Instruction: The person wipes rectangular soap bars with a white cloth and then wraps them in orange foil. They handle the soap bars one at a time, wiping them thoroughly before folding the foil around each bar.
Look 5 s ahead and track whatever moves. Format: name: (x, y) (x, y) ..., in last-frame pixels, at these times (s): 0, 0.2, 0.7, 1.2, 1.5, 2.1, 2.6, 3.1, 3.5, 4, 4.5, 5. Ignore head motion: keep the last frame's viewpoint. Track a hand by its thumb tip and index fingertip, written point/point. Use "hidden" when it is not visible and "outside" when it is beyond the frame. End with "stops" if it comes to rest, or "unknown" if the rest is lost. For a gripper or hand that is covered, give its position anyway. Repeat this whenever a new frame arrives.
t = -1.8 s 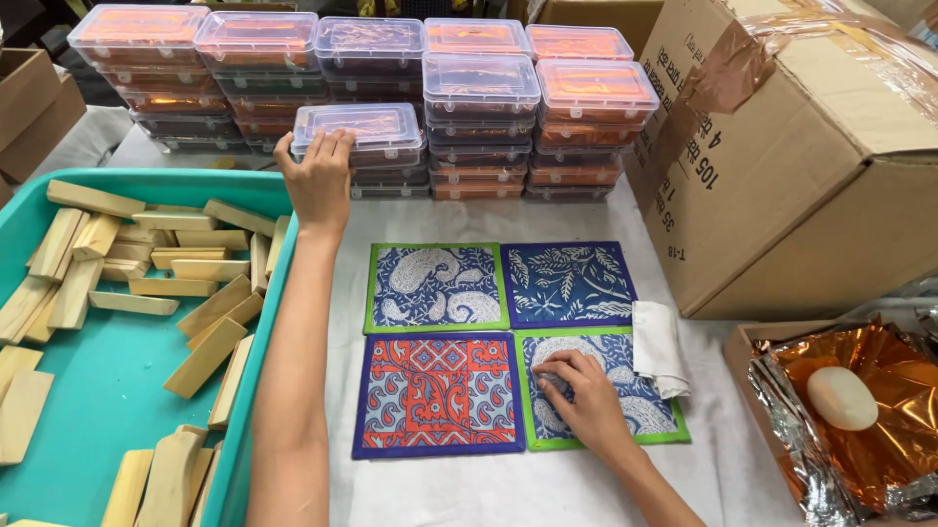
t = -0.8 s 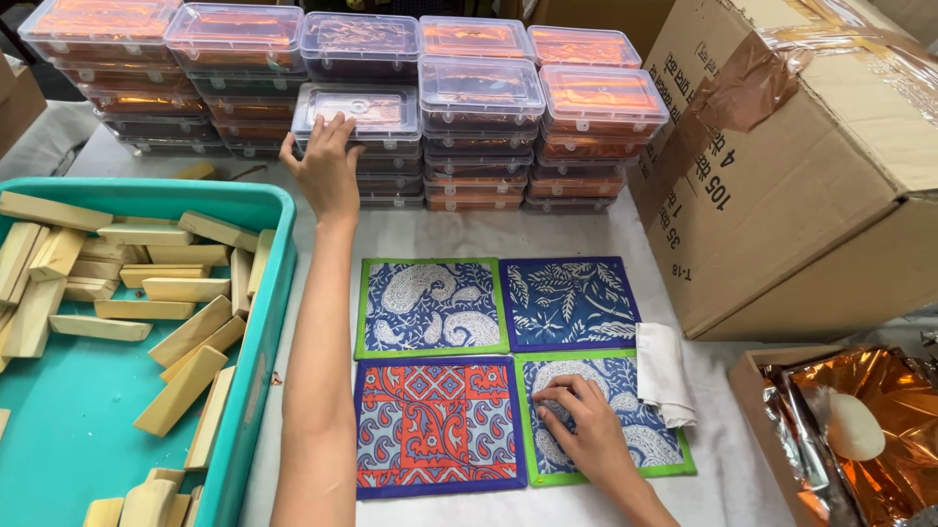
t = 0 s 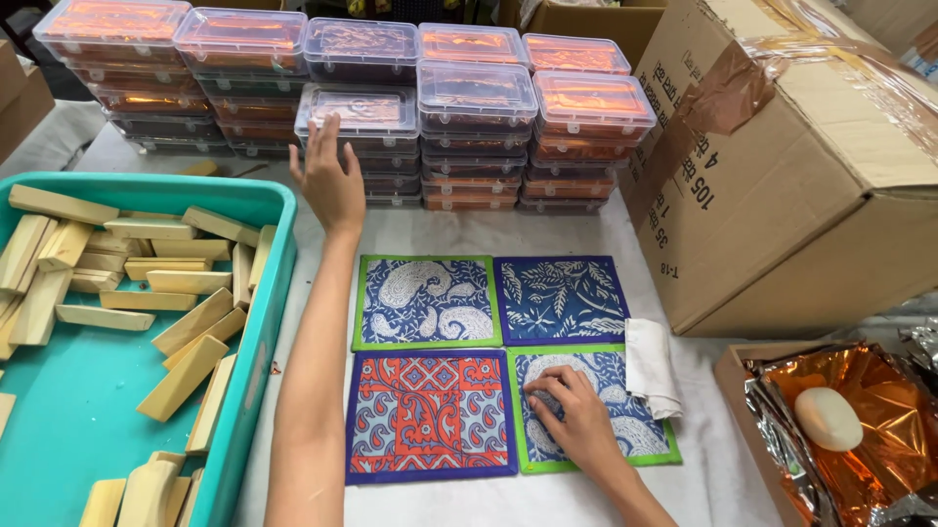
white cloth: (651, 367) (651, 367) (651, 367) (651, 367) (650, 341) (563, 356) (555, 376) (543, 370) (544, 380) (524, 382) stops
pale yellow soap bar: (103, 505) (103, 505) (103, 505) (103, 505) (103, 505) (103, 505) (103, 505) (103, 505) (103, 505) (103, 505) (119, 487) (171, 324)
left hand: (348, 145)/(335, 113) (384, 178)/(378, 151) (530, 347)/(530, 325) (534, 394)/(527, 376) (510, 377)/(501, 365) (520, 369)/(509, 342) (533, 375)/(518, 342) (561, 406)/(500, 333) (507, 368)/(478, 333) (492, 370)/(481, 356) (150, 437)/(107, 443) (194, 329)/(147, 319)
right hand: (531, 403)/(530, 390) (533, 404)/(532, 391) (539, 407)/(538, 394) (579, 388)/(579, 377) (635, 361)/(652, 352) (595, 350)/(588, 338) (598, 347)/(567, 342) (571, 362)/(556, 356) (531, 425)/(531, 405) (528, 413)/(527, 402) stops

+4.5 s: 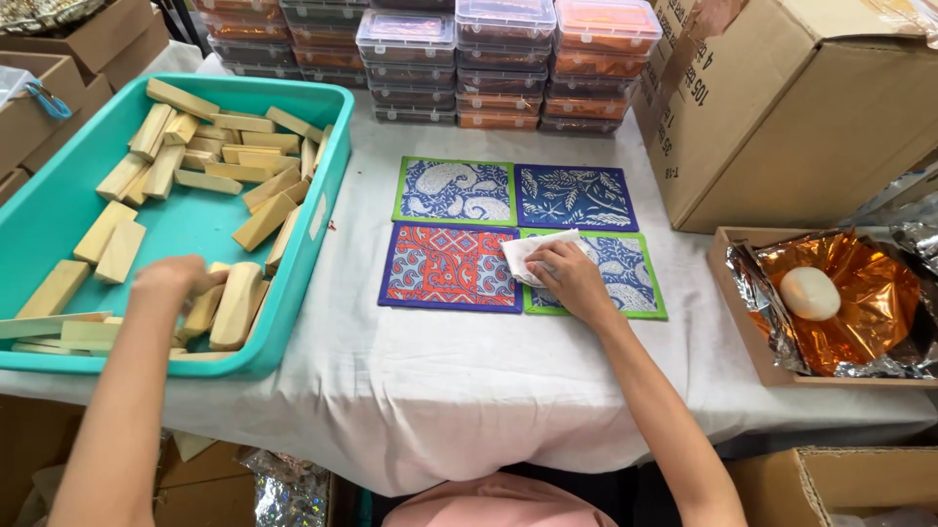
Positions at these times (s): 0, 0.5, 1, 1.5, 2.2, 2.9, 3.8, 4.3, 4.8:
white cloth: (529, 253) (528, 252) (531, 249) (529, 255) (596, 223) (557, 215) (535, 249) (576, 233) (592, 217)
pale yellow soap bar: (202, 307) (250, 170) (269, 217) (263, 135) (535, 228) (540, 235) (518, 235) (548, 215) (594, 245)
tan yellow soap bar: (264, 221) (264, 221) (283, 214) (274, 133) (539, 237) (543, 245) (544, 234) (545, 228) (522, 229)
left hand: (224, 281)/(192, 283) (264, 189)/(229, 177) (266, 245)/(245, 216) (267, 170)/(240, 145) (531, 253)/(525, 224) (552, 243)/(546, 212) (530, 227)/(509, 211) (531, 214)/(529, 202) (587, 280)/(593, 254)
right hand: (530, 268)/(530, 262) (529, 270)/(530, 263) (531, 267)/(531, 258) (529, 268)/(530, 255) (623, 216)/(620, 226) (551, 210)/(547, 194) (522, 247)/(531, 205) (572, 211)/(564, 202) (632, 211)/(604, 204)

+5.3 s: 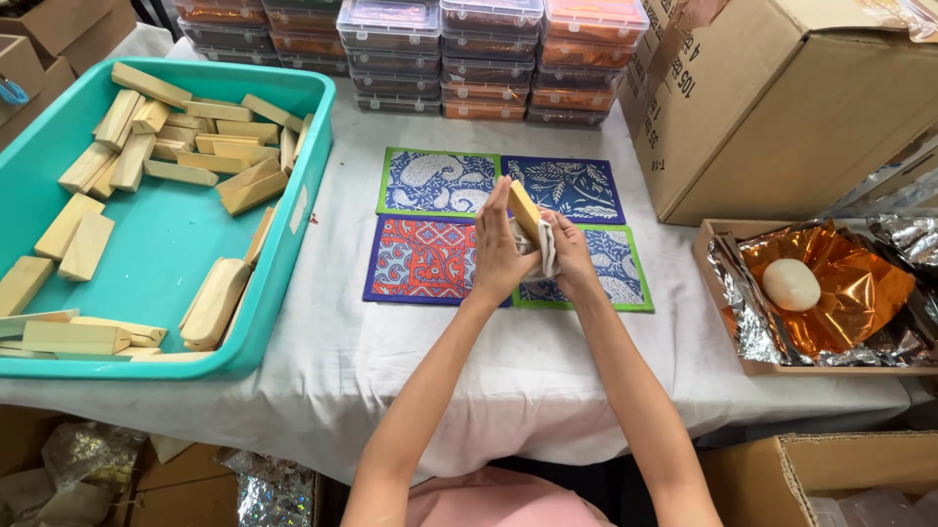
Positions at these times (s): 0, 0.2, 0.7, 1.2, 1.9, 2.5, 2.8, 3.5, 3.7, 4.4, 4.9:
white cloth: (545, 249) (559, 244) (575, 223) (552, 257) (589, 218) (538, 242) (549, 250) (562, 208) (547, 207) (582, 216) (544, 222)
pale yellow soap bar: (525, 212) (537, 219) (577, 244) (544, 201) (585, 247) (555, 224) (530, 213) (581, 240) (568, 230) (572, 248) (568, 236)
left hand: (546, 245)/(507, 178) (535, 230)/(514, 186) (565, 265)/(566, 250) (557, 255)/(555, 209) (567, 259)/(571, 232) (560, 263)/(535, 197) (550, 247)/(498, 178) (575, 281)/(555, 207) (566, 272)/(528, 193) (549, 242)/(551, 234) (570, 271)/(549, 210)
right hand: (548, 212)/(531, 208) (570, 209)/(552, 211) (605, 214)/(591, 203) (566, 215)/(551, 206) (615, 207)/(597, 202) (574, 211)/(549, 209) (558, 213)/(539, 214) (599, 208)/(571, 212) (583, 210)/(559, 211) (601, 206)/(583, 202) (577, 209)/(555, 211)

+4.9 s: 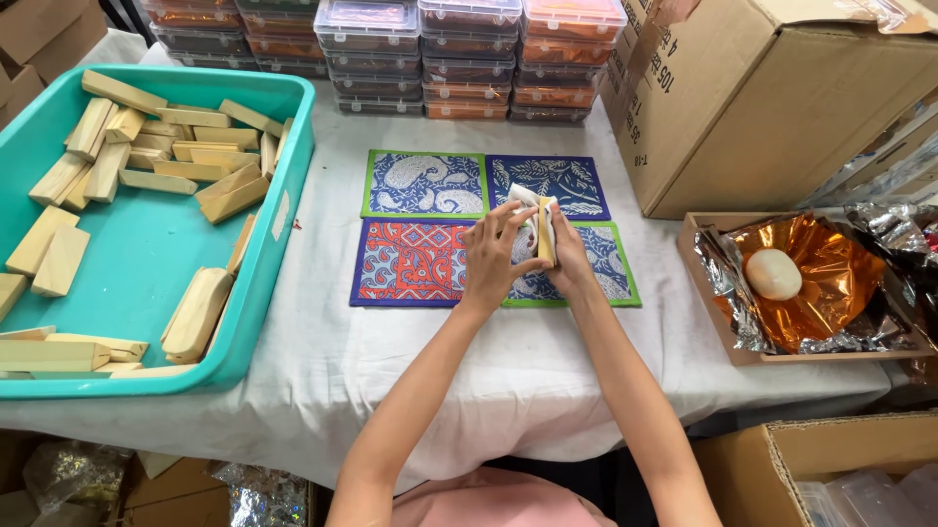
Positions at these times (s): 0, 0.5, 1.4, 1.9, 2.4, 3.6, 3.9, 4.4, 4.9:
white cloth: (526, 220) (519, 229) (543, 202) (535, 237) (564, 208) (551, 211) (548, 208) (539, 227) (539, 231)
pale yellow soap bar: (547, 231) (502, 204) (561, 242) (510, 217) (571, 249) (506, 250) stops
tan yellow soap bar: (493, 225) (493, 225) (493, 225) (493, 225) (493, 225) (494, 194) (544, 246) (533, 207) (517, 226)
left hand: (552, 266)/(530, 207) (511, 217)/(482, 182) (554, 277)/(554, 238) (532, 244)/(485, 180) (558, 276)/(553, 230) (478, 205)/(474, 196) (555, 262)/(546, 227) (535, 250)/(519, 202) (503, 211)/(502, 194)
right hand: (558, 205)/(536, 208) (517, 222)/(511, 209) (581, 206)/(555, 214) (533, 213)/(518, 212) (591, 205)/(569, 204) (572, 197)/(561, 182) (569, 201)/(570, 185) (544, 211)/(528, 207) (543, 209)/(532, 211)

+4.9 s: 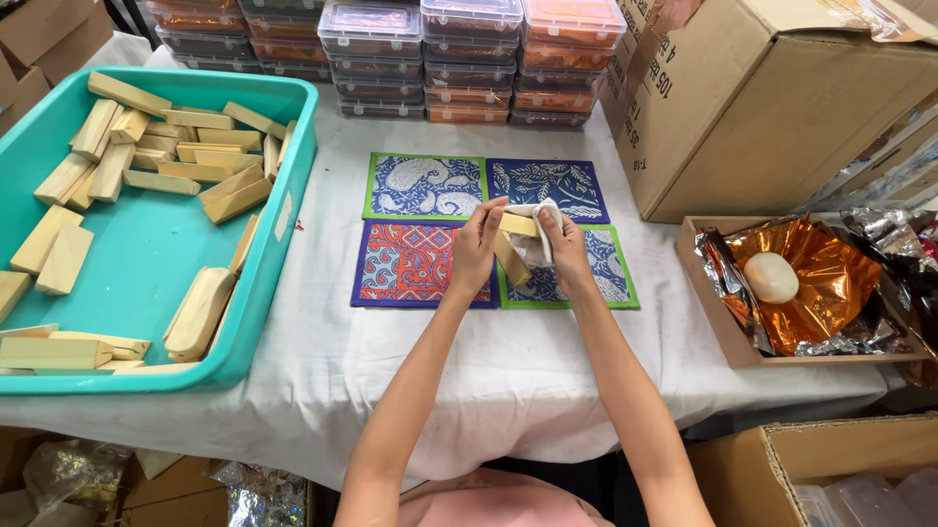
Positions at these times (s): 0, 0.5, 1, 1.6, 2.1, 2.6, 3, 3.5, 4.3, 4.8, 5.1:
white cloth: (539, 231) (560, 196) (532, 228) (574, 201) (534, 225) (553, 208) (545, 198) (526, 234) (551, 217) (522, 213) (524, 208)
tan yellow soap bar: (517, 224) (563, 237) (517, 208) (571, 243) (525, 211) (538, 222) (553, 239) (505, 205) (506, 229) (518, 248) (512, 238)
left hand: (504, 211)/(503, 195) (553, 271)/(551, 228) (531, 249)/(486, 187) (550, 260)/(544, 239) (541, 255)/(512, 199) (527, 231)/(515, 202) (558, 275)/(537, 212) (528, 246)/(485, 181) (531, 263)/(489, 194) (542, 267)/(517, 206) (531, 257)/(503, 195)
right hand: (543, 209)/(532, 212) (589, 205)/(564, 207) (537, 212)/(523, 207) (599, 204)/(585, 203) (547, 208)/(525, 205) (569, 205)/(558, 207) (573, 206)/(553, 204) (525, 219)/(516, 208) (564, 204)/(561, 200) (519, 223)/(521, 197) (521, 222)/(524, 195)

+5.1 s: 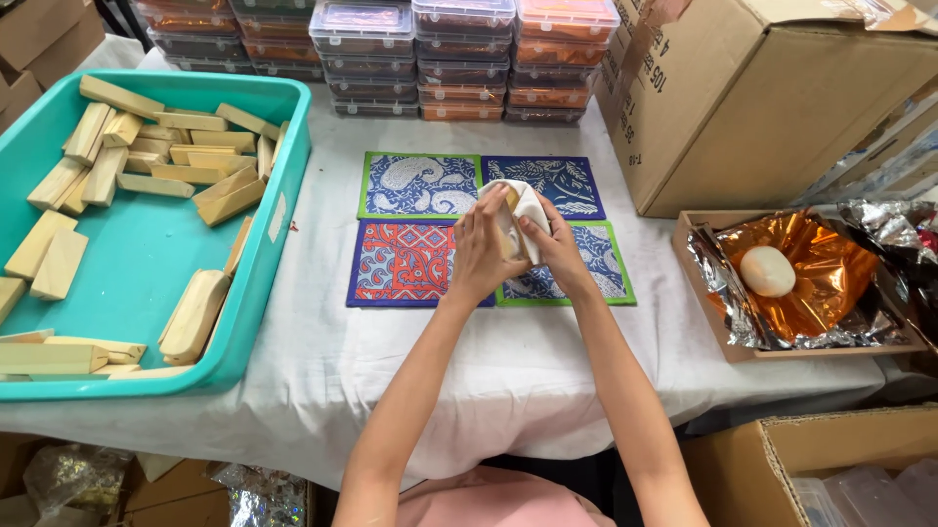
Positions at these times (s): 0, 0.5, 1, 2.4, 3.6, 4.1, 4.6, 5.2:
white cloth: (523, 205) (527, 207) (539, 206) (556, 200) (540, 206) (523, 210) (529, 213) (536, 210)
pale yellow soap bar: (520, 252) (520, 252) (520, 252) hidden (489, 226) (513, 247) (530, 194) (529, 191)
tan yellow soap bar: (511, 234) (520, 216) (536, 188) (546, 232) (525, 231) hidden hidden hidden
left hand: (530, 253)/(501, 191) (535, 257)/(506, 194) (538, 256)/(519, 199) (544, 251)/(530, 223) (520, 259)/(479, 195) (543, 274)/(521, 199) (540, 259)/(520, 195) (541, 263)/(530, 207)
right hand: (520, 219)/(523, 192) (534, 209)/(522, 200) (538, 208)/(538, 191) (581, 201)/(561, 199) (537, 212)/(535, 208) (524, 218)/(531, 189) (543, 208)/(533, 197) (538, 212)/(540, 199)

